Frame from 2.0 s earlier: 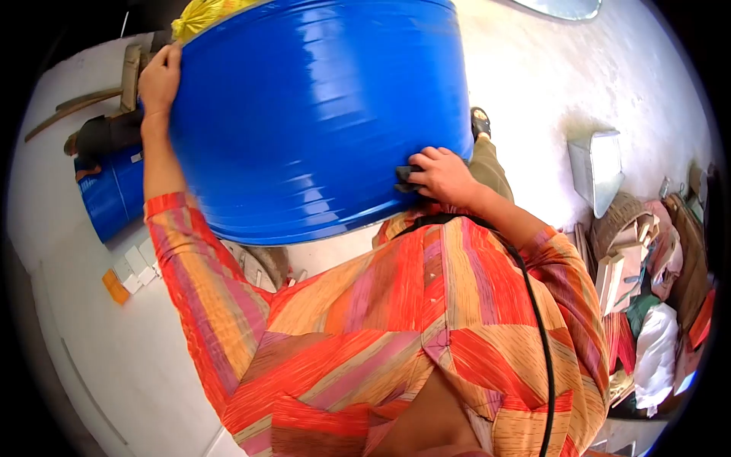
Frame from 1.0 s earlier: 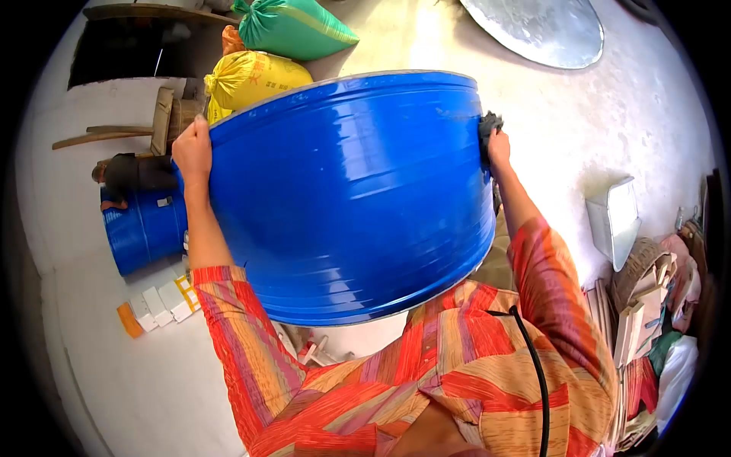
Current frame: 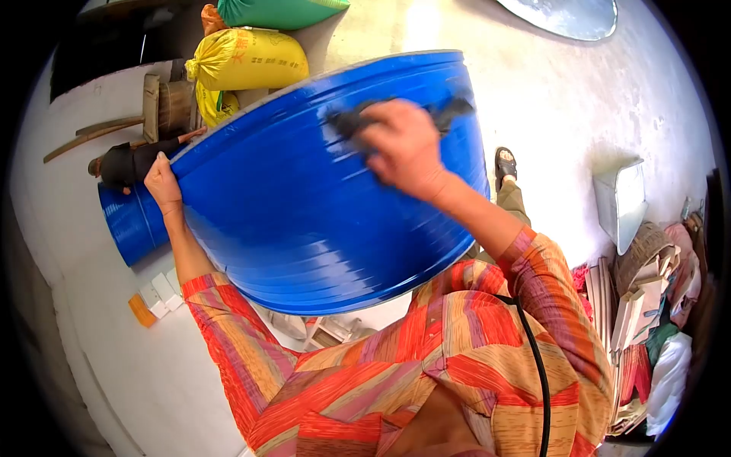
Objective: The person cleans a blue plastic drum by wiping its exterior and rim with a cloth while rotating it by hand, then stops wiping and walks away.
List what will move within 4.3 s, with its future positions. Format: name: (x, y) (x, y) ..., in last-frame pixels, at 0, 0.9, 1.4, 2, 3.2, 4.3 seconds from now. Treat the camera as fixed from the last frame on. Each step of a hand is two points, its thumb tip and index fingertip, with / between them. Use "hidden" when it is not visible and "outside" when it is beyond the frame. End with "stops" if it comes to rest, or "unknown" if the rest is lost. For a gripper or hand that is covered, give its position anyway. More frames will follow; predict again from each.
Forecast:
blue open-ended drum section: (333, 192) (334, 183) (328, 188) (315, 202) (290, 228) (298, 216)
dark cloth rag: (360, 121) (448, 98) (426, 101) (355, 107) (357, 169) (321, 166)
left hand: (161, 152)/(167, 163) (160, 165)/(167, 175) (161, 171)/(169, 181) (162, 169)/(168, 172) (241, 180)/(238, 196) (237, 172)/(235, 186)
right hand: (393, 138)/(383, 121) (450, 94)/(447, 80) (417, 100)/(408, 82) (375, 129)/(354, 112) (366, 162)/(359, 149) (334, 168)/(322, 162)

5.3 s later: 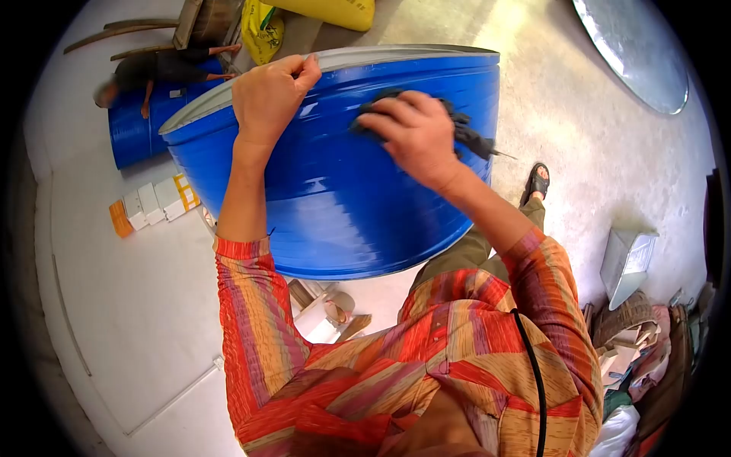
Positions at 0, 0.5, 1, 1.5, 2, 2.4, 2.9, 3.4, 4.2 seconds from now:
blue open-ended drum section: (339, 166) (338, 164) (340, 156) (331, 154) (331, 157) (337, 163) (353, 156) (356, 153) (346, 149)
dark cloth rag: (394, 110) (413, 105) (404, 97) (403, 82) (443, 113) (400, 105) (431, 116) (477, 98) (427, 110)
left hand: (315, 58)/(298, 78) (312, 43)/(294, 63) (307, 34)/(290, 57) (335, 14)/(314, 27) (341, 23)/(313, 33) (292, 51)/(278, 67) (242, 86)/(234, 101) (230, 108)/(224, 127) (218, 134)/(215, 156)
right hand: (397, 132)/(377, 112) (414, 116)/(403, 98) (406, 102)/(397, 88) (405, 86)/(395, 73) (442, 107)/(432, 88) (358, 127)/(349, 116) (408, 129)/(403, 117) (475, 75)/(477, 72) (432, 102)/(435, 92)

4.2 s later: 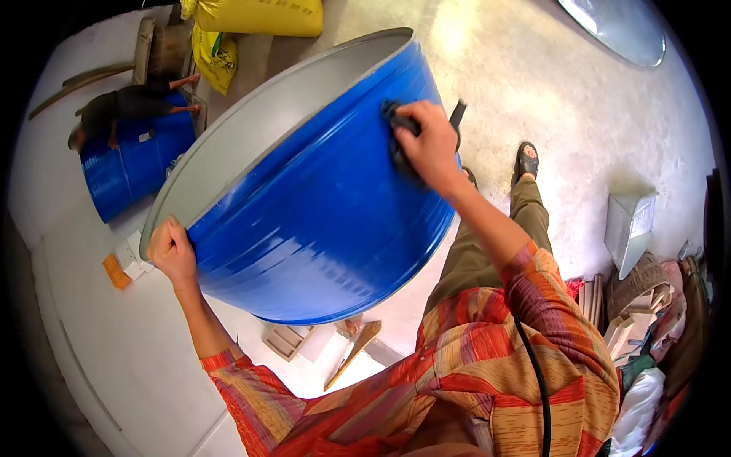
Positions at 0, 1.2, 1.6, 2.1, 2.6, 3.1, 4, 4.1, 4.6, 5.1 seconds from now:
blue open-ended drum section: (314, 197) (320, 183) (338, 165) (344, 146) (357, 149) (347, 141) (274, 176) (272, 190) (236, 225) (218, 232)
dark cloth rag: (400, 131) (385, 144) (455, 86) (426, 129) (435, 92) (400, 124) (364, 100) (392, 95) (372, 122) (334, 167)
left hand: (170, 216)/(175, 240) (173, 210)/(174, 232) (171, 212)/(174, 232) (242, 186)/(231, 214) (246, 189)/(235, 221) (252, 162)/(237, 190) (288, 77)/(272, 90) (284, 75)/(276, 80) (244, 190)/(216, 175) (260, 228)/(226, 220)
right hand: (403, 120)/(405, 108) (390, 156)/(379, 137) (443, 58)/(442, 57) (425, 115)/(428, 106) (425, 68)/(425, 70) (403, 137)/(397, 113) (363, 100)/(353, 81) (384, 85)/(377, 67) (318, 118)/(331, 99) (285, 168)/(290, 143)

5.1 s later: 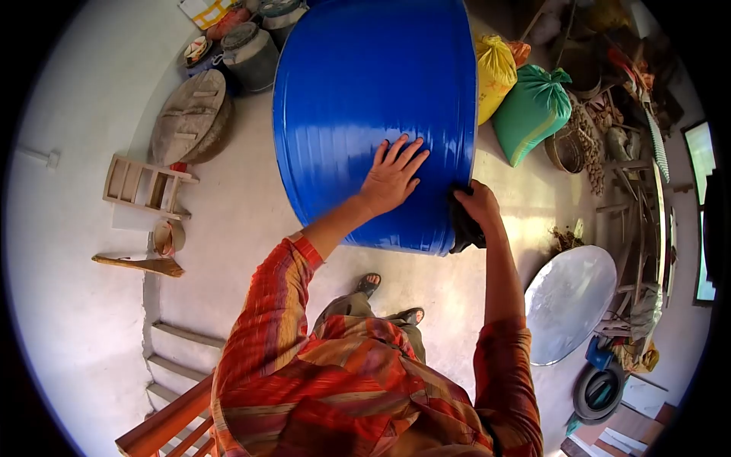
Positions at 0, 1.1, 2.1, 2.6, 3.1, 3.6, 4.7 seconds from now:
blue open-ended drum section: (375, 120) (417, 104) (426, 84) (433, 78) (422, 84) (433, 75) (434, 88)
dark cloth rag: (464, 223) (443, 58) (457, 47) (456, 45) (465, 125) (469, 33) (458, 44)
left hand: (421, 180)/(428, 153) (470, 84)/(467, 64) (465, 63)/(465, 52) (468, 59)/(462, 46) (482, 150)/(487, 130) (491, 51)/(484, 41) (467, 47)/(461, 38)
right hand: (457, 192)/(464, 188) (480, 105)/(466, 110) (480, 110)/(478, 124) (485, 112)/(485, 128) (500, 111)/(473, 113) (511, 98)/(485, 97) (504, 87)/(489, 85)

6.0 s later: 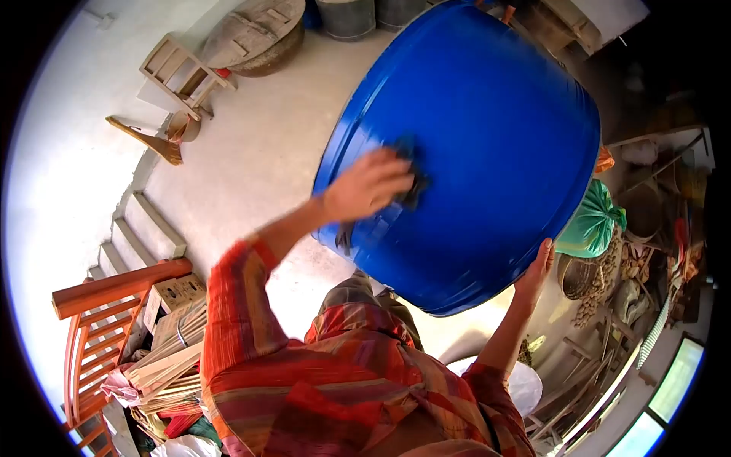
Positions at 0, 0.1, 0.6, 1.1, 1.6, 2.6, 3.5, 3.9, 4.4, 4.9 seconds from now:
blue open-ended drum section: (459, 162) (463, 161) (478, 158) (483, 164) (485, 167) (453, 145) (447, 158) (467, 148) (471, 127) (477, 133)
dark cloth rag: (405, 181) (431, 102) (448, 225) (495, 21) (502, 42) (521, 66) (472, 109) (458, 194) (432, 31) (341, 209)
left hand: (394, 194)/(407, 178) (439, 113)/(442, 83) (446, 232)/(461, 232) (520, 38)/(503, 22) (508, 54)/(505, 39) (540, 68)/(539, 51) (484, 101)/(490, 82) (459, 228)/(478, 223) (432, 41)/(435, 20) (340, 216)/(341, 198)
right hand: (548, 241)/(542, 228) (548, 243)/(541, 230) (550, 255)/(544, 242) (536, 256)/(527, 244) (538, 257)/(529, 243) (543, 174)/(530, 164) (526, 191)/(519, 178) (549, 193)/(537, 184) (546, 209)/(536, 196) (546, 228)/(535, 215)

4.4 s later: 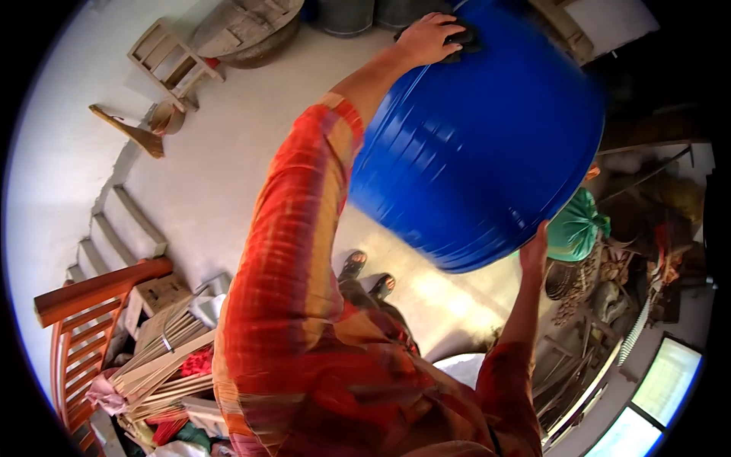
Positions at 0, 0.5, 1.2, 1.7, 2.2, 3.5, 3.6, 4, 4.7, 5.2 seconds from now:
blue open-ended drum section: (477, 137) (482, 143) (510, 149) (512, 147) (507, 140) (506, 143) (507, 142) (498, 154) (501, 169) (490, 173)
dark cloth rag: (457, 41) (340, 212) (459, 117) (514, 24) (469, 107) (483, 59) (498, 26) (473, 102) (574, 204) (502, 235)
left hand: (456, 51)/(461, 31) (339, 219)/(341, 201) (452, 135)/(472, 116) (516, 27)/(514, 17) (456, 125)/(483, 112) (486, 67)/(483, 43) (501, 31)/(492, 11) (469, 125)/(484, 111) (560, 223)/(576, 213) (492, 236)/(508, 223)
right hand: (546, 220)/(535, 207) (544, 238)/(533, 225) (533, 247)/(521, 257) (528, 247)/(520, 261) (523, 257)/(514, 272) (525, 252)/(513, 265) (533, 243)/(520, 254) (555, 213)/(538, 206) (584, 212)/(575, 192) (584, 184)/(567, 170)

